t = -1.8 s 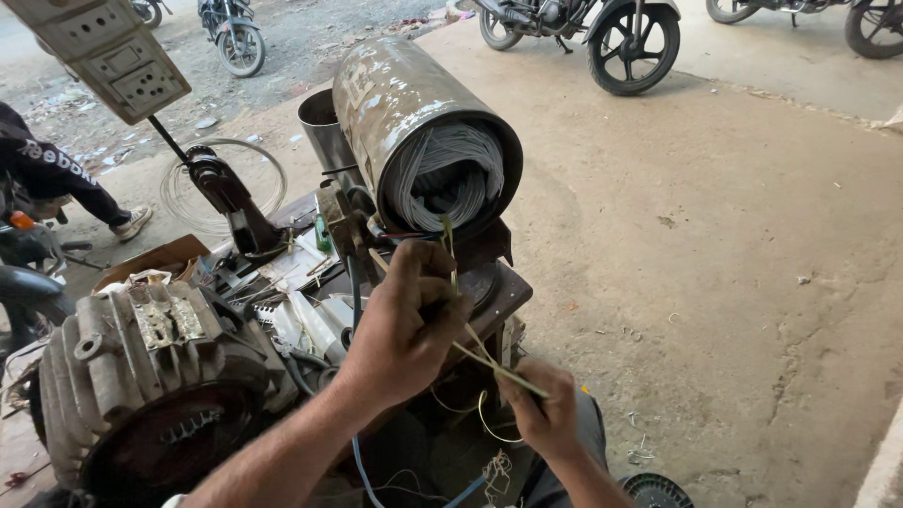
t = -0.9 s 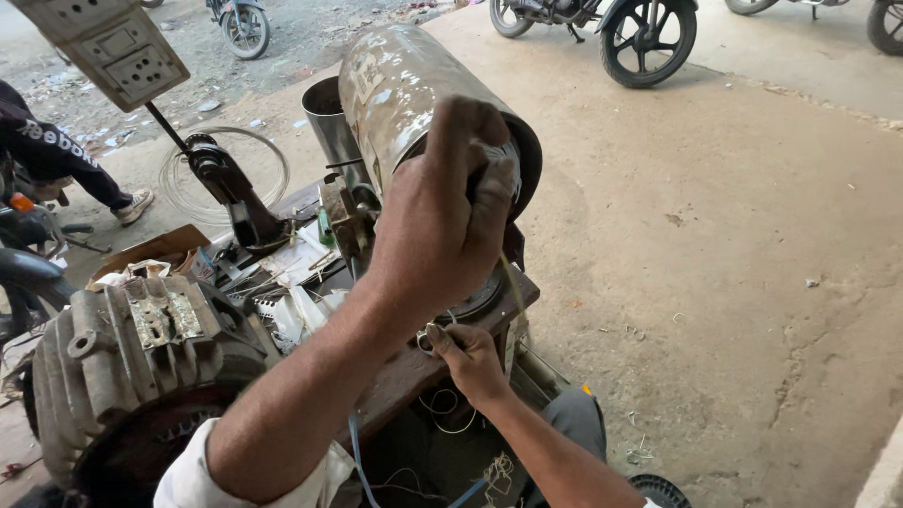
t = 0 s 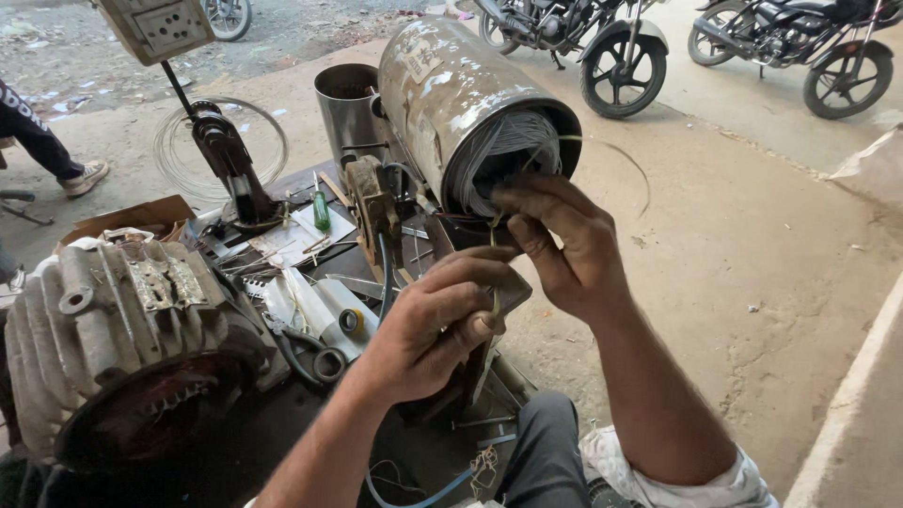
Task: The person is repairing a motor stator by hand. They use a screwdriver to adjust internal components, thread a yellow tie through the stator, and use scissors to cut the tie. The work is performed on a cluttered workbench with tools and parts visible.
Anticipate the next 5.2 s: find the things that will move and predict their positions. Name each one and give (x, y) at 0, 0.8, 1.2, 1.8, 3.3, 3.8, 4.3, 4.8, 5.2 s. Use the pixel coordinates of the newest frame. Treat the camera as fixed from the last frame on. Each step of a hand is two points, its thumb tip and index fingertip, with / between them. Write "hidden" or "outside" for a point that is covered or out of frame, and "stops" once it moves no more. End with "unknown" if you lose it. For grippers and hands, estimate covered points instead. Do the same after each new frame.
yellow tie strip: (494, 233) (485, 234) (484, 235) (480, 223) (513, 203) (511, 225) (500, 223) (489, 217) (500, 217)
left hand: (501, 320)/(495, 319) (486, 289)/(490, 315) (516, 309)/(502, 331) (500, 293)/(473, 291) (513, 292)/(539, 277) (497, 256)/(497, 181) (487, 277)/(483, 228) (387, 288)/(382, 284) (511, 328)/(501, 316)
right hand: (511, 221)/(507, 201) (564, 193)/(548, 211) (557, 195)/(562, 224) (503, 185)/(526, 207) (563, 261)/(545, 229) (531, 227)/(542, 227) (532, 261)/(533, 242) (587, 223)/(597, 226) (652, 233)/(615, 261)

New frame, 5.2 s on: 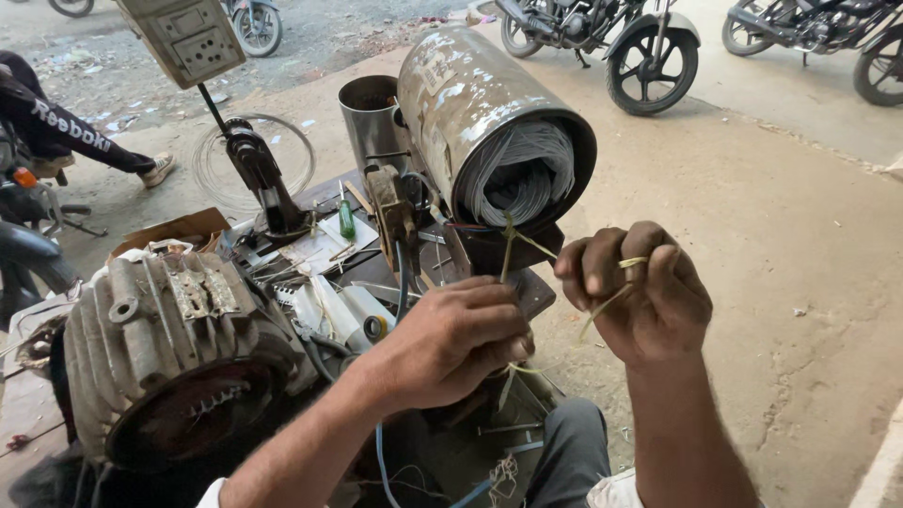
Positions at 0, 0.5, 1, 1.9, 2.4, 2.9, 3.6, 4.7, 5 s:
yellow tie strip: (516, 237) (518, 230) (544, 272) (488, 274) (476, 283) (497, 272) (503, 291) (492, 289) (487, 297)
large metal scissors: (395, 295) (395, 295) (395, 295) (395, 295) (503, 323) (578, 420) (570, 307) (544, 291) (553, 276)
left hand: (529, 350)/(520, 336) (487, 319)/(471, 296) (514, 301)/(522, 314) (460, 327)/(476, 325) (392, 344)/(425, 359) (481, 335)/(470, 332) (500, 369)/(494, 352) (484, 369)/(484, 359) (479, 373)/(476, 362)
right hand: (673, 251)/(635, 280) (614, 207)/(626, 216) (612, 346)/(593, 350) (430, 322)/(428, 306) (538, 352)/(535, 335) (596, 474)/(583, 468) (651, 354)/(586, 333) (603, 321)/(546, 311) (624, 304)/(558, 299)

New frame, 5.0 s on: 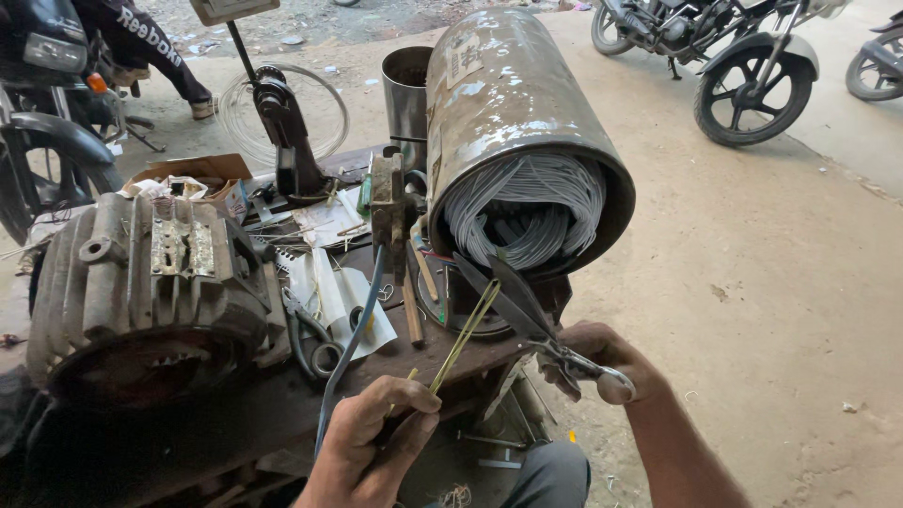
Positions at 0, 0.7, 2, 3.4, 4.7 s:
yellow tie strip: (463, 339) (417, 340) (289, 462) (589, 287) (256, 244)
large metal scissors: (543, 336) (542, 353) (354, 361) stops
left hand: (431, 423)/(429, 412) (403, 413)/(402, 405) (348, 448)/(338, 413) (523, 211)/(539, 175) (376, 248)/(426, 266)
right hand: (624, 386)/(553, 352) (581, 424)/(564, 394) (520, 339)/(547, 326) (557, 236)/(574, 204) (558, 310)/(575, 292)

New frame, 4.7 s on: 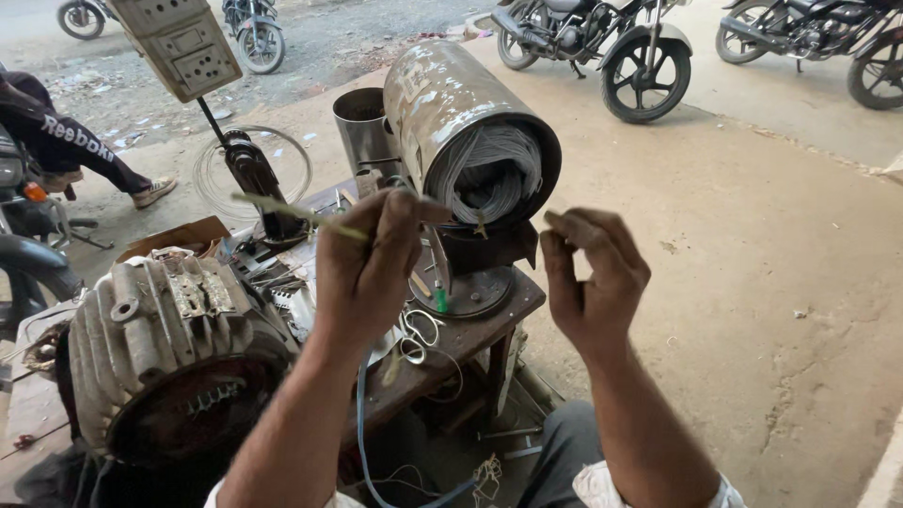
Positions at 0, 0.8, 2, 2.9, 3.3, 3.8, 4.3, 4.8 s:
yellow tie strip: (317, 222) (332, 331) (515, 365) hidden hidden hidden hidden hidden
left hand: (406, 203)/(440, 217) (412, 305)/(434, 301) (463, 409)/(465, 410) (421, 382)/(412, 370) (405, 429)/(404, 427) outside/(368, 473) (445, 440)/(436, 427) (484, 404)/(465, 399)
right hand: (539, 235)/(549, 214) (475, 263)/(483, 237) (563, 323)/(557, 326) (508, 339)/(511, 314) (512, 399)/(511, 388) (514, 443)/(512, 429) (545, 431)/(563, 396) (551, 422)/(575, 402)

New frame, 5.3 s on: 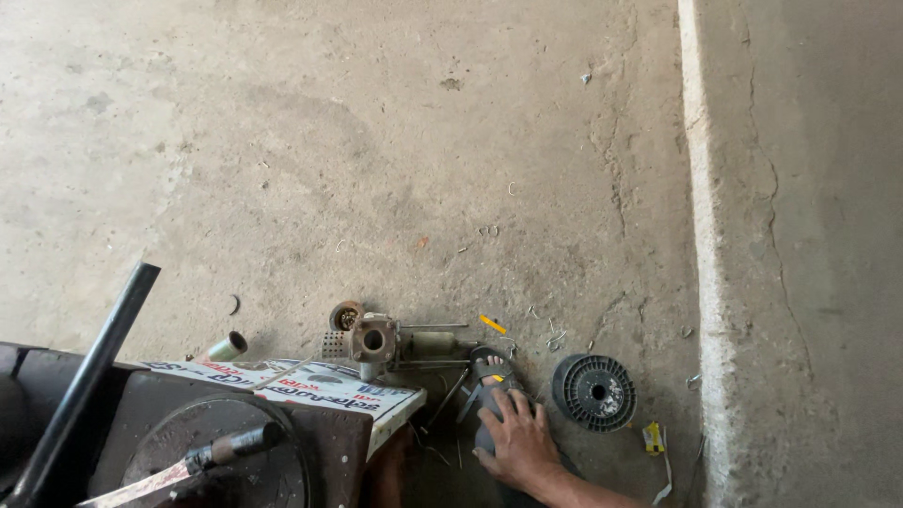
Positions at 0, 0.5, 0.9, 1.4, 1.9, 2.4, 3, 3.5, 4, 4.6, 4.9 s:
yellow tie strip: hidden (413, 467) outside outside outside outside outside outside outside hidden hidden
left hand: (416, 422)/(403, 426) (437, 449)/(469, 450) outside outside outside outside outside outside outside unknown
right hand: (480, 455)/(482, 410) (477, 448)/(487, 406) (458, 505)/(480, 502) (511, 475)/(480, 492) outside outside outside outside outside unknown

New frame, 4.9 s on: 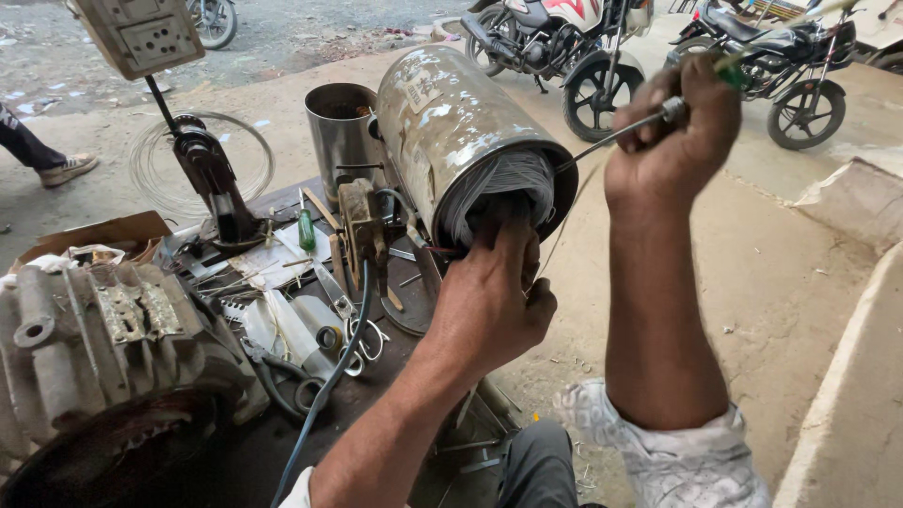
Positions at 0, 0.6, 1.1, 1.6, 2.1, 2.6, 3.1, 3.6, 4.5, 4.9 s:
green-handled screwdriver with bent tip: (684, 103) (592, 65) (692, 246) (658, 272) (606, 269) (700, 344) (683, 386) (608, 342) (620, 285) (639, 310)
yellow tie strip: (741, 56) (547, 254) (769, 203) (712, 232) (666, 229) (775, 315) (702, 358) (664, 330) (576, 252) (691, 278)
left hand: (538, 283)/(529, 237) (550, 283)/(533, 245) (547, 307)/(543, 265) (547, 285)/(542, 249) (547, 297)/(530, 263) (539, 320)/(523, 307) (460, 312)/(440, 297) (427, 289)/(410, 260) (480, 357)/(469, 337) (524, 304)/(532, 284)
right hand: (693, 60)/(690, 76) (576, 38)/(562, 40) (721, 202)/(687, 213) (669, 239)/(650, 244) (615, 239)/(598, 239) (734, 309)/(689, 302) (750, 378)/(651, 343) (617, 359)/(622, 333) (605, 286)/(631, 272) (642, 313)/(654, 305)

